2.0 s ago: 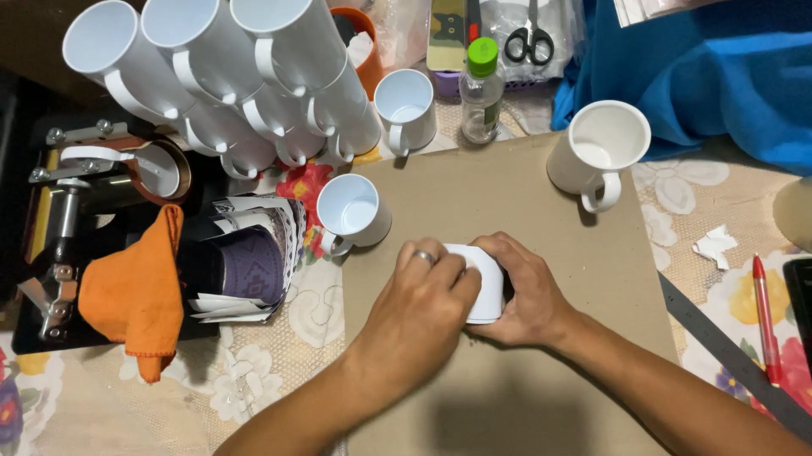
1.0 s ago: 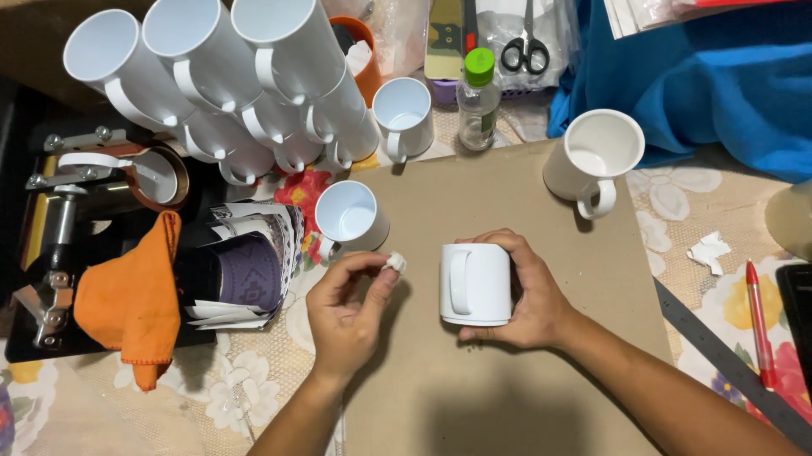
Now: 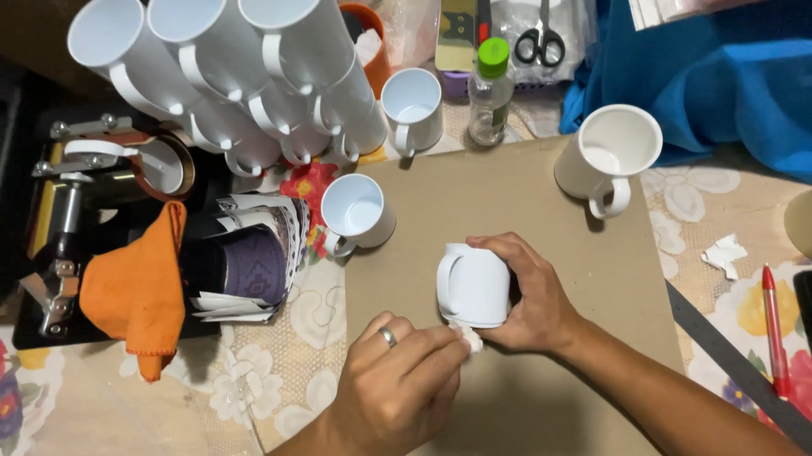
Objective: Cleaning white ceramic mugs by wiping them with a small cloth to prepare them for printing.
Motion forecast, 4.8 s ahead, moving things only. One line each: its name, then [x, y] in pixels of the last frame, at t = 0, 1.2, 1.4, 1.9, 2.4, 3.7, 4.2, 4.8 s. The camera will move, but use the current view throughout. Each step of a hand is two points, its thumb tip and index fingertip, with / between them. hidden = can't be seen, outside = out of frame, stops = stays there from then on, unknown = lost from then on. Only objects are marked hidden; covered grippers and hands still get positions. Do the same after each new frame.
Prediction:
white ceramic mug: [476, 286] [479, 281] [479, 279] [481, 285] [478, 287] [479, 290] [485, 296] [471, 303]
small white cloth wad: [469, 338] [470, 297] [497, 392] [468, 355] hidden [508, 400] [407, 268] [397, 261]
left hand: [455, 354]/[466, 344] [455, 314]/[465, 325] [477, 394]/[479, 408] [456, 360]/[467, 367] [467, 330]/[480, 345] [503, 400]/[506, 407] [400, 280]/[398, 268] [386, 273]/[385, 254]
right hand: [458, 320]/[476, 247] [466, 310]/[477, 249] [459, 326]/[477, 239] [467, 342]/[482, 246] [469, 312]/[470, 251] [462, 339]/[472, 250] [478, 355]/[482, 258] [493, 357]/[469, 260]

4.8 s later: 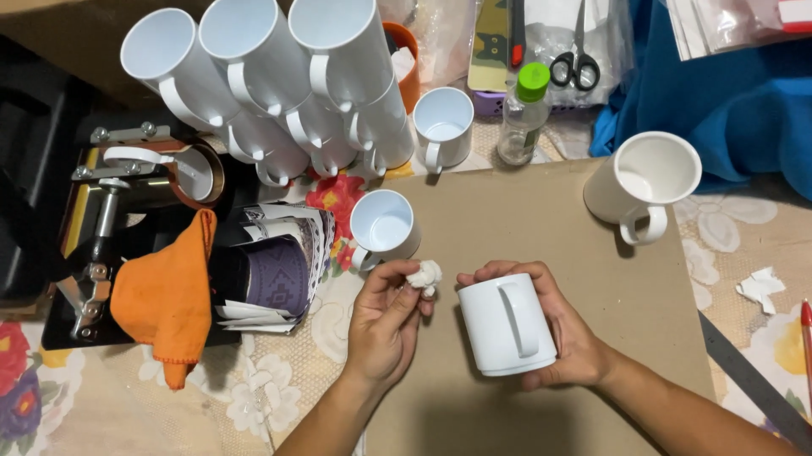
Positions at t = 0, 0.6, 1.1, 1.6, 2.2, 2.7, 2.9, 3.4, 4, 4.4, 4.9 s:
small white cloth wad: [425, 276] [449, 278] [466, 276] [494, 328] [488, 314] [479, 291] [504, 348] [476, 288] [467, 302] [460, 322] [487, 366]
left hand: [414, 288]/[413, 269] [441, 299]/[442, 291] [458, 297]/[451, 282] [505, 368]/[499, 339] [482, 340]/[492, 322] [475, 317]/[486, 300] [498, 364]/[506, 361] [460, 315]/[478, 294] [449, 331]/[471, 307] [441, 359]/[467, 337] [460, 400]/[483, 373]
right hand: [531, 382]/[504, 280] [534, 399]/[505, 293] [486, 399]/[485, 289] [490, 388]/[492, 285] [496, 391]/[492, 283] [493, 390]/[484, 284] [484, 372]/[481, 287] [494, 398]/[486, 287] [493, 396]/[483, 288] [499, 387]/[489, 282] [486, 380]/[486, 287]

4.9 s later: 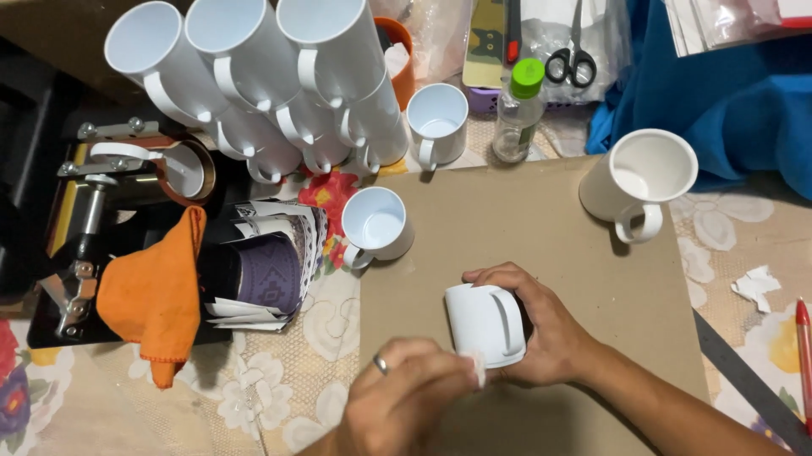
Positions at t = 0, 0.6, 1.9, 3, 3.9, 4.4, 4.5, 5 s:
small white cloth wad: [477, 369] [481, 330] [487, 343] [474, 342] [491, 366] [484, 323] [493, 360] [483, 349]
left hand: [448, 404]/[474, 375] [475, 341]/[477, 326] [471, 349]/[479, 340] [459, 347]/[470, 336] [474, 369]/[484, 358] [465, 329]/[477, 320] [478, 365]/[487, 362] [483, 371]/[479, 344]

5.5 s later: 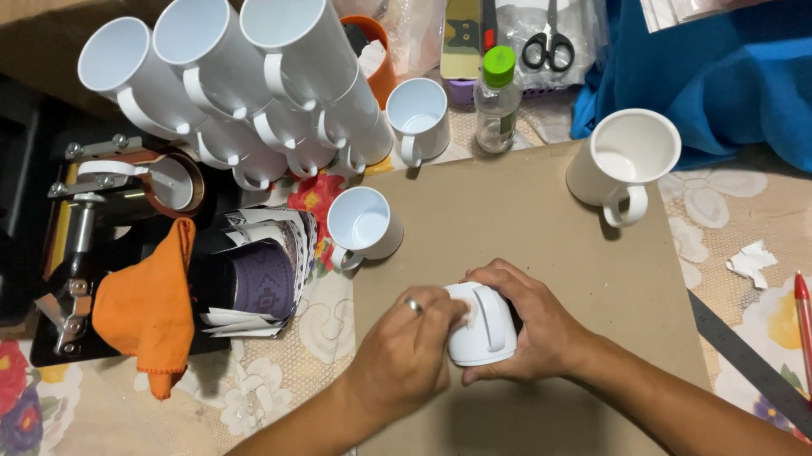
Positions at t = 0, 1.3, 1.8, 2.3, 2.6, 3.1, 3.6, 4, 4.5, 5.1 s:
small white cloth wad: [466, 310] [470, 308] [449, 336] [478, 359] [481, 344] [457, 383] [444, 342] [463, 324] [459, 284] [493, 362]
left hand: [454, 329]/[460, 309] [459, 307]/[460, 301] [432, 334]/[392, 334] [470, 361]/[462, 355] [468, 350]/[467, 346] [441, 378]/[399, 362] [431, 342]/[432, 332] [463, 337]/[460, 315] [453, 289]/[451, 274] [462, 372]/[482, 352]
right hand: [470, 386]/[464, 280] [469, 384]/[466, 282] [471, 384]/[467, 285] [466, 375]/[464, 283] [467, 380]/[465, 282] [470, 383]/[464, 284] [478, 381]/[472, 280] [478, 378]/[471, 279] [473, 379]/[466, 275] [466, 366]/[467, 278]

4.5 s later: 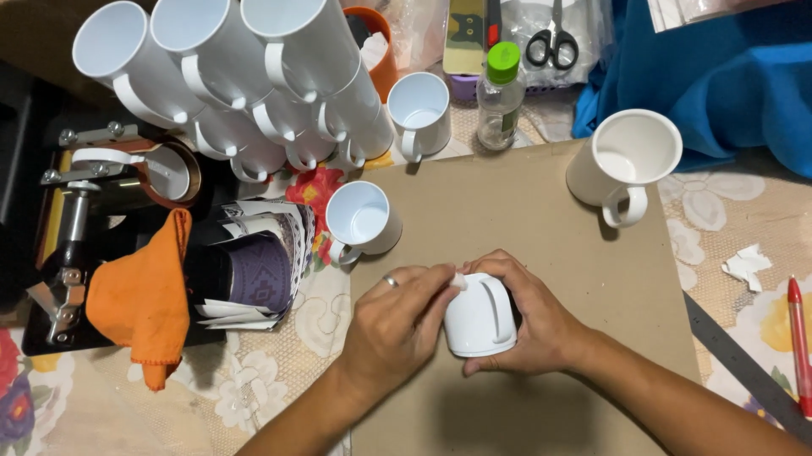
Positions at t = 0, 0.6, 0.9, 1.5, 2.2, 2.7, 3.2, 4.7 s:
white ceramic mug: [480, 315] [475, 313] [476, 315] [486, 321] [489, 343] [500, 341] [496, 342] [487, 300]
small white cloth wad: [458, 281] [491, 361] [471, 386] [432, 297] [538, 220] [545, 246] stops
left hand: [453, 286]/[450, 271] [460, 369]/[480, 350] [459, 389]/[433, 362] [424, 339]/[424, 280] [534, 230]/[546, 200] [407, 309]/[394, 253] [317, 395]/[308, 375] [452, 330]/[437, 351]
right hand: [470, 376]/[465, 273] [463, 363]/[466, 276] [465, 371]/[467, 277] [481, 384]/[479, 281] [502, 414]/[483, 289] [518, 416]/[497, 293] [508, 415]/[498, 299] [471, 402]/[521, 246]

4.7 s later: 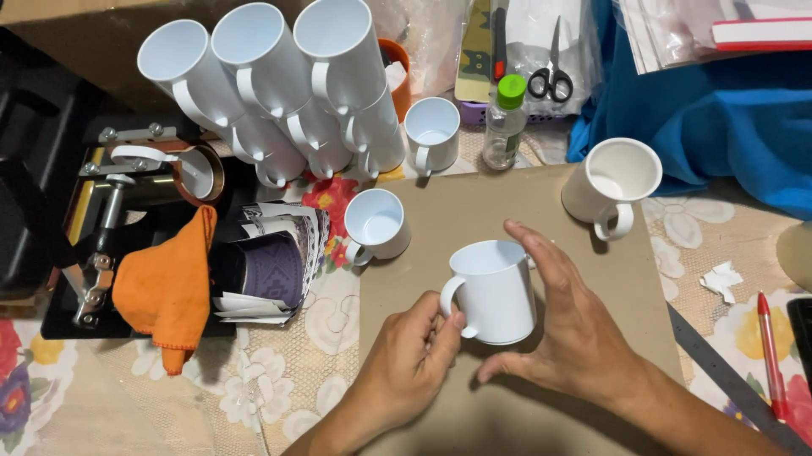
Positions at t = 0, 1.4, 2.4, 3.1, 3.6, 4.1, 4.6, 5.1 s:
white ceramic mug: [492, 293] [486, 238] [522, 256] [504, 255] [478, 268] [473, 274] [476, 281] [480, 281]
small white cloth wad: [543, 251] [543, 251] hidden hidden [533, 257] [509, 266] [482, 276] [485, 307]
left hand: [460, 318]/[445, 339] [468, 301]/[464, 302] [503, 314]/[493, 323] [465, 292]/[466, 313] [451, 278]/[438, 304] [448, 279]/[438, 304] [454, 281]/[444, 299] [462, 279]/[451, 298]
right hand: [476, 388]/[526, 239] [489, 421]/[546, 387] [557, 299]/[603, 360] [578, 224]/[592, 224] [552, 259]/[552, 247] [520, 299]/[510, 285] [498, 300]/[489, 280] [498, 318]/[488, 306]

